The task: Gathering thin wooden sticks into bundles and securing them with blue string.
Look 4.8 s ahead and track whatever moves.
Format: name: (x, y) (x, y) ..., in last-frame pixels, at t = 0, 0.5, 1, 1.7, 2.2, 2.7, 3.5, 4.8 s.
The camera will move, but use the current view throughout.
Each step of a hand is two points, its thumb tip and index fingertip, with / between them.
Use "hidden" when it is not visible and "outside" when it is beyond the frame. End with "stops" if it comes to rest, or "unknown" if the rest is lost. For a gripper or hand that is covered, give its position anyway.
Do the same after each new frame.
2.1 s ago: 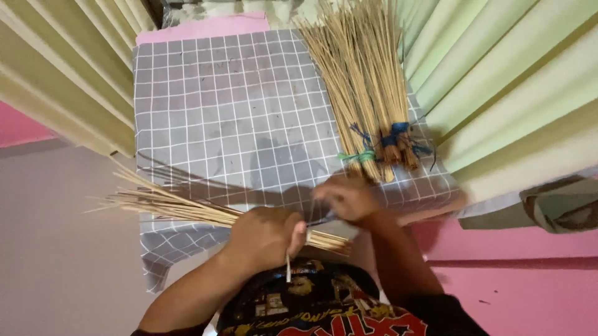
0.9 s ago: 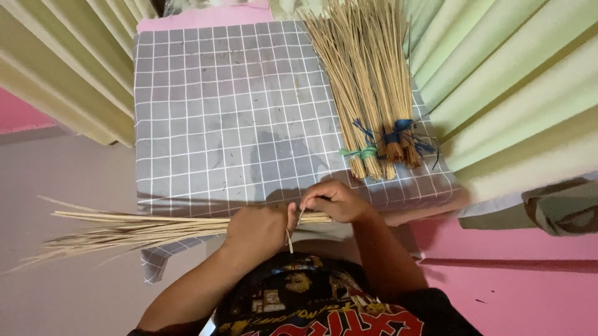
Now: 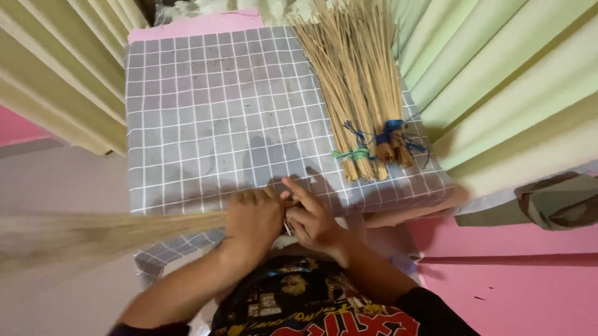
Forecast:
thin stick bundle with pale green tie: (149, 227) (270, 93) (253, 102) (249, 105) (267, 108) (267, 108) (269, 109) (268, 102)
pale green string: (287, 222) hidden hidden hidden (275, 147) (279, 147) (276, 158) (273, 151)
left hand: (270, 203)/(266, 201) (315, 161)/(305, 159) (297, 153)/(300, 140) (278, 147)/(278, 146) (273, 147)/(274, 146) (282, 146)/(283, 143) (278, 154)/(275, 138) (270, 146)/(273, 139)
right hand: (286, 211)/(288, 219) (311, 174)/(304, 185) (298, 161)/(289, 164) (286, 147)/(276, 143) (280, 151)/(276, 143) (285, 146)/(281, 140) (280, 148)/(274, 149) (276, 148)/(269, 147)

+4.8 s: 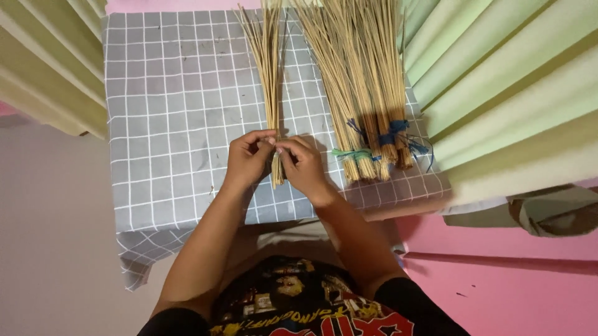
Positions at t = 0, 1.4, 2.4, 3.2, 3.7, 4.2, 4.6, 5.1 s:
thin stick bundle with pale green tie: (272, 95) (271, 96) (271, 97) (274, 92) (283, 81) (310, 101) stops
pale green string: (276, 149) (273, 146) (275, 150) (284, 145) (298, 150) hidden hidden hidden
right hand: (280, 146)/(273, 145) (279, 150)/(272, 147) (285, 146)/(278, 143) (297, 139)/(296, 144) (294, 157)/(283, 140) (300, 167)/(294, 150) (294, 170)/(291, 159) (294, 166)/(296, 158)

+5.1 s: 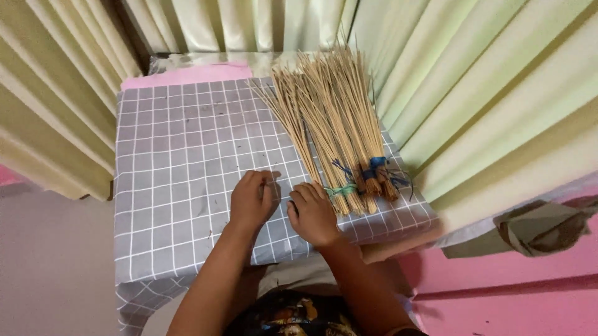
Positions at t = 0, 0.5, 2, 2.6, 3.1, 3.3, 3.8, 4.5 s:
thick bundle of wooden sticks: (363, 121) (363, 121) (356, 129) (323, 112) (195, 108) (189, 104) (289, 119) (298, 135)
blue string: (377, 162) (377, 162) (378, 174) (344, 195) (269, 178) (265, 180) (277, 207) (281, 179)
left hand: (268, 186)/(273, 179) (270, 186)/(273, 180) (270, 189)/(275, 184) (268, 184)/(278, 179) (262, 169)/(265, 162) (260, 170)/(257, 159) (272, 180)/(273, 161) (287, 190)/(279, 169)
right hand: (288, 203)/(290, 196) (291, 206)/(287, 202) (373, 175)/(372, 166) (351, 200)/(341, 189) (264, 180)/(266, 153) (267, 179)/(266, 158) (272, 172)/(268, 158) (284, 163)/(285, 154)

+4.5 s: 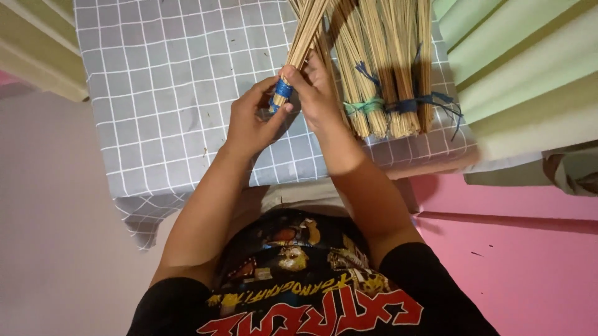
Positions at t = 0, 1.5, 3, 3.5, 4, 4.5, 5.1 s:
thick bundle of wooden sticks: (309, 23) (227, 55) (108, 95) (170, 71) (181, 74) stops
blue string: (283, 90) (295, 122) (443, 135) (376, 91) (324, 57) (290, 81) (312, 106)
left hand: (289, 105)/(280, 76) (262, 99)/(267, 61) (141, 78)/(170, 99) (194, 71)/(207, 104) (205, 69)/(212, 103) (211, 72)/(218, 105) (214, 71)/(218, 104)
right hand: (286, 66)/(289, 53) (278, 103)/(259, 99) (527, 103)/(510, 93) unknown

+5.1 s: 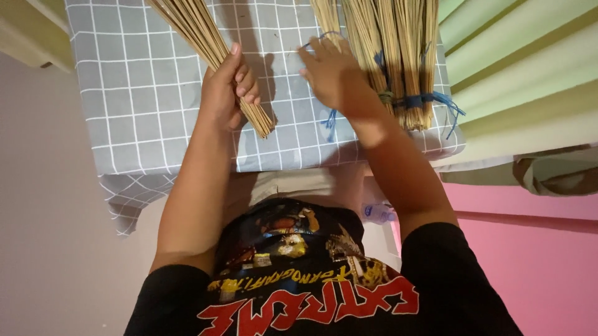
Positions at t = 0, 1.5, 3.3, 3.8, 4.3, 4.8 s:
thick bundle of wooden sticks: (204, 39) (210, 19) outside outside outside (250, 116)
blue string: (322, 93) (321, 71) stops
left hand: (236, 43)/(235, 79) (258, 42)/(255, 72) outside outside (41, 29)/outside (160, 176)/(113, 158)
right hand: (305, 70)/(301, 47) (261, 118)/(281, 61) outside outside (350, 21)/(353, 24) (340, 165)/(346, 155)

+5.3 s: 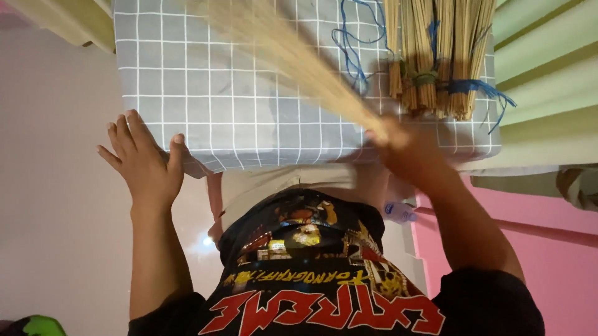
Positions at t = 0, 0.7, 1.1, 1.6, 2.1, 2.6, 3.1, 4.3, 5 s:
thick bundle of wooden sticks: (304, 63) (316, 45) (289, 29) (274, 19) (330, 15) (334, 39) (316, 55) (300, 12) (389, 15)
right hand: (375, 135)/(375, 136) (355, 105)/(359, 101) (319, 74)/(323, 83) (299, 53)/(305, 52) (343, 51)/(351, 59) (364, 91)/(373, 96) (367, 123)/(372, 127) (333, 68)/(336, 62) (387, 45)/(401, 44)

